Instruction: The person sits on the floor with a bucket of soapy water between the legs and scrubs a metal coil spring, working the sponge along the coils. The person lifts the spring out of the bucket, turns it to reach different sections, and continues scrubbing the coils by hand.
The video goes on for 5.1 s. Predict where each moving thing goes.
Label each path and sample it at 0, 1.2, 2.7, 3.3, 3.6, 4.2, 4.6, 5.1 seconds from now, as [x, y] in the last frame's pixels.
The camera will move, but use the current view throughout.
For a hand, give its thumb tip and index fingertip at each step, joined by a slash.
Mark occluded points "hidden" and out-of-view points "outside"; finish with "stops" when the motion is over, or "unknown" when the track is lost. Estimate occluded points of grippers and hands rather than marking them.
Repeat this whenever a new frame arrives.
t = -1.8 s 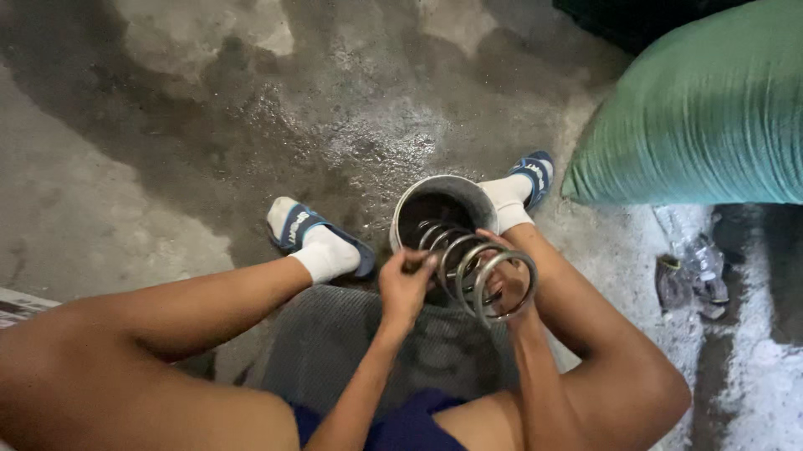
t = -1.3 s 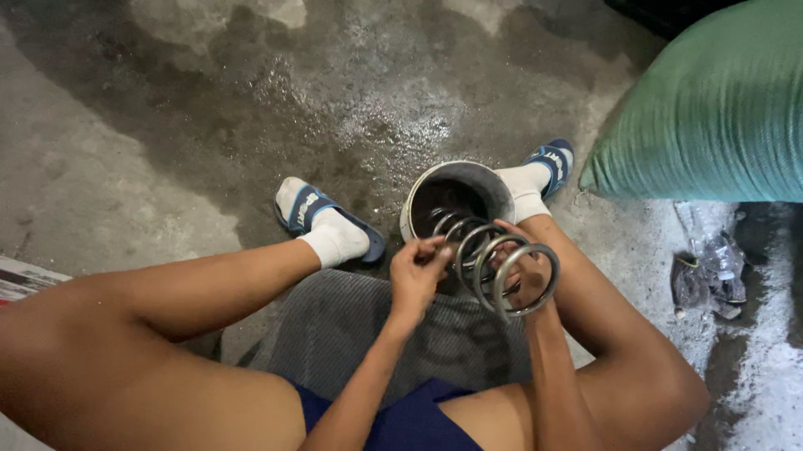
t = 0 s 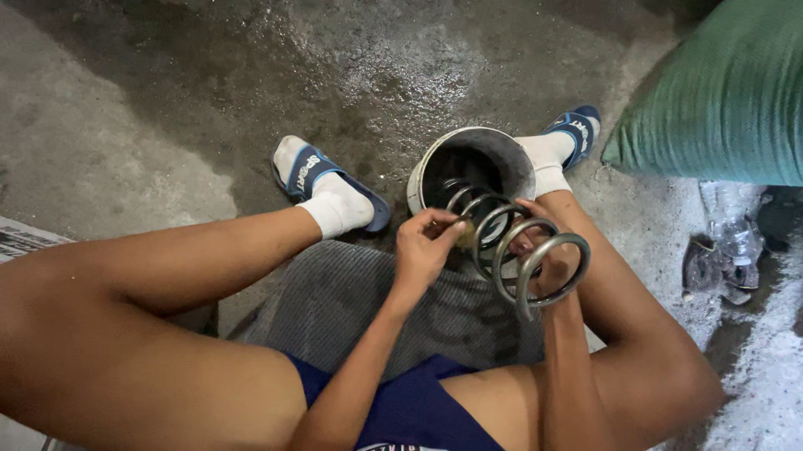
metal coil spring: [512, 244] [517, 244] [509, 246] [521, 257] [518, 258] [515, 254] [515, 258] [519, 262]
small yellowish sponge: [463, 233] [472, 191] [457, 234] [480, 209] [463, 243] [456, 241] [462, 236] [471, 230]
left hand: [463, 223]/[458, 218] [475, 187]/[470, 186] [459, 215]/[452, 215] [478, 197]/[476, 198] [464, 229]/[464, 224] [456, 228]/[455, 220] [450, 249]/[454, 243] [479, 220]/[482, 205]
right hand: [555, 239]/[517, 203] [543, 228]/[524, 202] [536, 235]/[518, 205] [545, 243]/[518, 208] [540, 232]/[517, 208] [543, 246]/[515, 211] [552, 244]/[516, 210] [545, 246]/[516, 213]

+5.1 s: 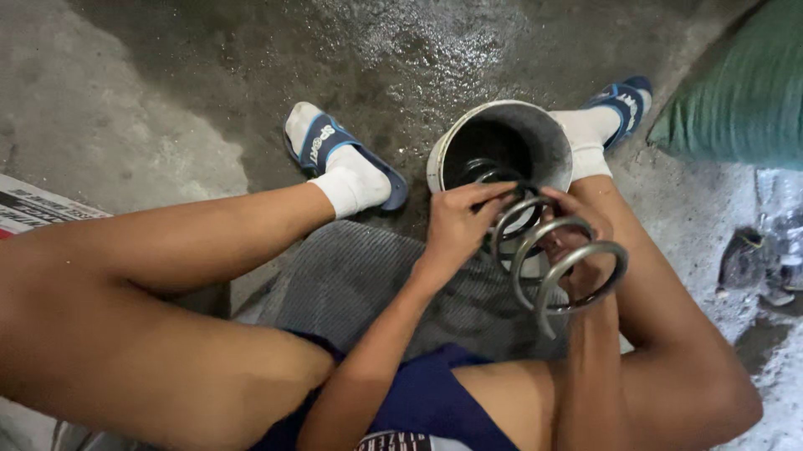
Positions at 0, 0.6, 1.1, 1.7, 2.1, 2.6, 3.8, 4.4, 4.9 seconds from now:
metal coil spring: [546, 246] [543, 245] [531, 251] [525, 245] [517, 260] [517, 255] [513, 251] [511, 249] [499, 244]
small yellowish sponge: [495, 208] [507, 201] [491, 206] [474, 206] [489, 210] [475, 218] [487, 207] [473, 199] hidden
left hand: [507, 198]/[511, 182] [514, 185]/[516, 204] [509, 183]/[499, 212] [475, 195]/[469, 193] [487, 197]/[479, 194] [477, 204]/[471, 204] [491, 192]/[476, 191] [487, 195]/[477, 181] [501, 139]/[499, 132]
right hand: [578, 231]/[547, 192] [564, 237]/[544, 195] [545, 241]/[532, 201] [542, 244]/[527, 200] [524, 250]/[514, 210] [526, 249]/[518, 208] [526, 251]/[515, 206] [528, 252]/[515, 204] [515, 249]/[503, 201]

